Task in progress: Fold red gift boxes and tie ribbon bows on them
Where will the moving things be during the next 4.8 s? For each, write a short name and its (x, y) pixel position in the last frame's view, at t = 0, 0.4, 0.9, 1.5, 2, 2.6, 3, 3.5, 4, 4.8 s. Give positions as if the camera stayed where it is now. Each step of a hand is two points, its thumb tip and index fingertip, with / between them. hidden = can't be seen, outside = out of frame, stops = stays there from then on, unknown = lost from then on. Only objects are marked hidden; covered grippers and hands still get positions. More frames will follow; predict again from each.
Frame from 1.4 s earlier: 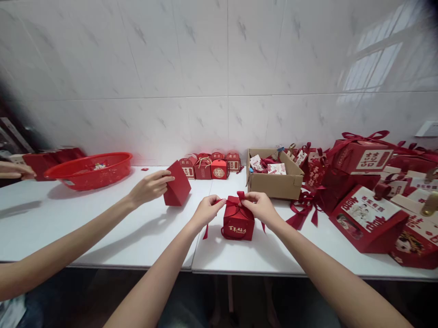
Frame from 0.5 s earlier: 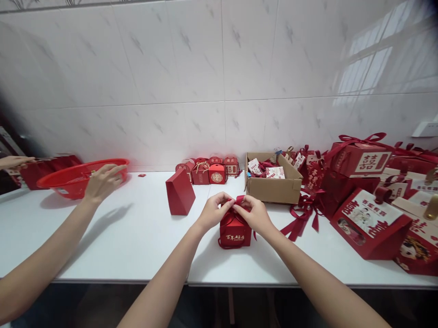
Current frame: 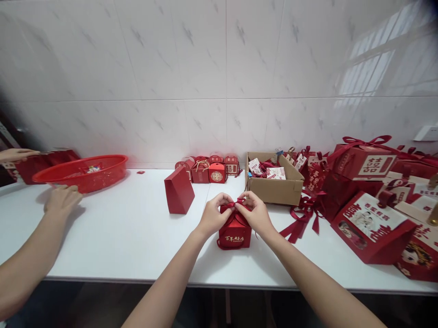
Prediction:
red hexagonal gift box with ribbon bow: (235, 230) (234, 231) (238, 236) (235, 237) (235, 237) (235, 236) (237, 236) (236, 236) (239, 237) (240, 238)
left hand: (232, 207)/(232, 205) (232, 206)/(230, 206) (234, 206)/(234, 200) (233, 211)/(236, 213) (232, 212)/(233, 215) (231, 212)/(233, 213) (227, 209)/(227, 212) (231, 209)/(224, 214) (240, 209)/(231, 215) (243, 217)/(228, 216)
right hand: (236, 204)/(239, 201) (236, 209)/(235, 209) (238, 210)/(238, 217) (241, 211)/(236, 220) (260, 239)/(249, 218) (237, 212)/(239, 211) (242, 214)/(236, 217) (241, 218)/(232, 224) (246, 215)/(242, 214) (244, 212)/(246, 210)

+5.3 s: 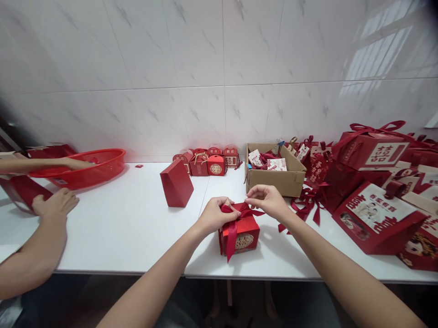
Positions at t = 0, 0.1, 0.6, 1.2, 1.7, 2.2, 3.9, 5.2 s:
red hexagonal gift box with ribbon bow: (239, 232) (240, 231) (240, 230) (240, 231) (240, 232) (241, 230) hidden (387, 109)
left hand: (243, 213)/(224, 211) (244, 211)/(227, 210) (244, 210)/(227, 209) (247, 214)/(229, 211) (246, 214)/(227, 211) (237, 200)/(237, 210) (233, 211)/(231, 211) (231, 209)/(227, 210)
right hand: (243, 200)/(248, 198) (245, 199)/(249, 196) (251, 205)/(247, 201) (253, 203)/(251, 205) (256, 202)/(255, 206) (252, 204)/(253, 204) unknown

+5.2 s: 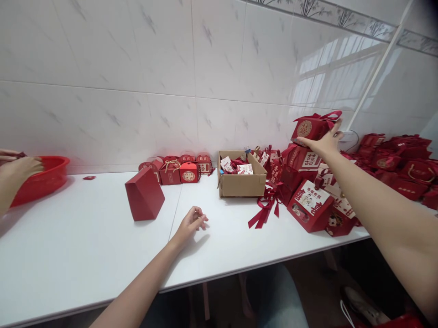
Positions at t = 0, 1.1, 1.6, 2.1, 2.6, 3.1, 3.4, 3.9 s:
red tapered gift box with window: (144, 195) (144, 195) (153, 189) (224, 207) (214, 215) (213, 204) (226, 197) (224, 199)
left hand: (206, 215)/(202, 217) (158, 197)/(111, 186) (153, 191)/(131, 185) (212, 210)/(209, 196) (205, 199)/(195, 183) (200, 204)/(204, 193) (203, 216)/(215, 214) (206, 210)/(200, 193)
right hand: (298, 140)/(339, 120) (242, 228)/(239, 209) (243, 224)/(240, 209) (223, 215)/(234, 186) (223, 192)/(224, 191) (224, 182)/(230, 190) (242, 183)/(246, 190) (240, 188)/(242, 193)

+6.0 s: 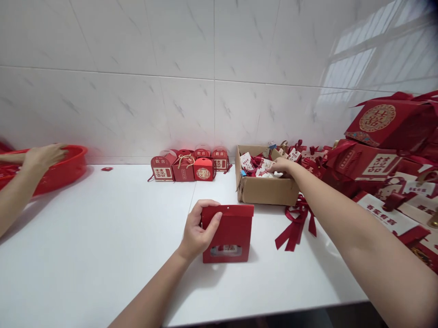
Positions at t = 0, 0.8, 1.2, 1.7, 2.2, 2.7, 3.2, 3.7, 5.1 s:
white folded card with wedding couple print: (268, 169) (277, 232) (237, 228) (235, 229) (232, 230) (229, 227) (228, 228) (228, 226) (228, 221)
left hand: (218, 214)/(217, 209) (220, 213)/(217, 209) (217, 214)/(219, 211) (225, 218)/(218, 205) (214, 212)/(215, 203) (210, 215)/(215, 204) (219, 211)/(221, 202) (221, 213)/(221, 199) (221, 211)/(213, 218)
right hand: (268, 170)/(272, 168) (259, 185)/(251, 175) (239, 196)/(241, 198) (239, 196)/(237, 206) (233, 206)/(234, 203) (232, 213)/(240, 214) (229, 214)/(235, 214) (230, 213)/(239, 216) unknown

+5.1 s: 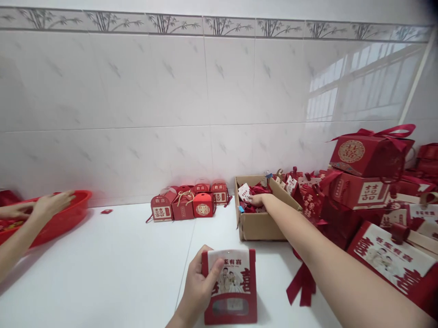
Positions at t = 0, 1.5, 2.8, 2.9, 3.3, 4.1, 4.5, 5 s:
red tapered gift box with window: (231, 287) (231, 287) (252, 327) outside outside outside outside outside
white folded card with wedding couple print: (230, 272) (232, 273) (249, 314) outside (256, 326) (254, 319) (251, 319) (248, 319)
short red handle strap: hidden hidden (257, 258) (259, 263) (260, 271) (265, 284) (263, 279) (269, 276)
left hand: (223, 259)/(215, 268) (222, 260)/(216, 267) (237, 288)/(234, 291) (244, 302)/(243, 302) (246, 298)/(240, 301) (246, 294)/(239, 293) (242, 292)/(236, 294) (239, 292)/(233, 292)

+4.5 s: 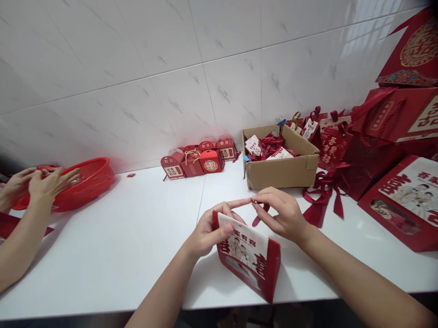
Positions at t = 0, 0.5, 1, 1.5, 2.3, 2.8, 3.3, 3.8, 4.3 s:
red tapered gift box with window: (247, 256) (245, 256) (241, 249) (241, 252) (246, 251) (237, 225) (239, 221) stops
white folded card with wedding couple print: (244, 245) (242, 245) (239, 238) (240, 241) (244, 241) (232, 215) (238, 210) stops
short red handle strap: (259, 216) (265, 214) (254, 216) (245, 218) (250, 216) (258, 183) (249, 206) (241, 215) (240, 214)
left hand: (235, 227)/(231, 228) (232, 226)/(229, 227) (230, 221)/(225, 223) (230, 225)/(227, 225) (234, 225)/(229, 226) (221, 205)/(216, 211) (233, 205)/(228, 206) (236, 205)/(228, 209) (237, 205)/(230, 209)
right hand: (258, 205)/(253, 205) (255, 207)/(255, 208) (252, 208)/(249, 209) (249, 214)/(243, 210) (253, 208)/(252, 210) (272, 192)/(272, 192) (252, 211)/(247, 217) (244, 206)/(242, 208) (245, 203)/(243, 205)

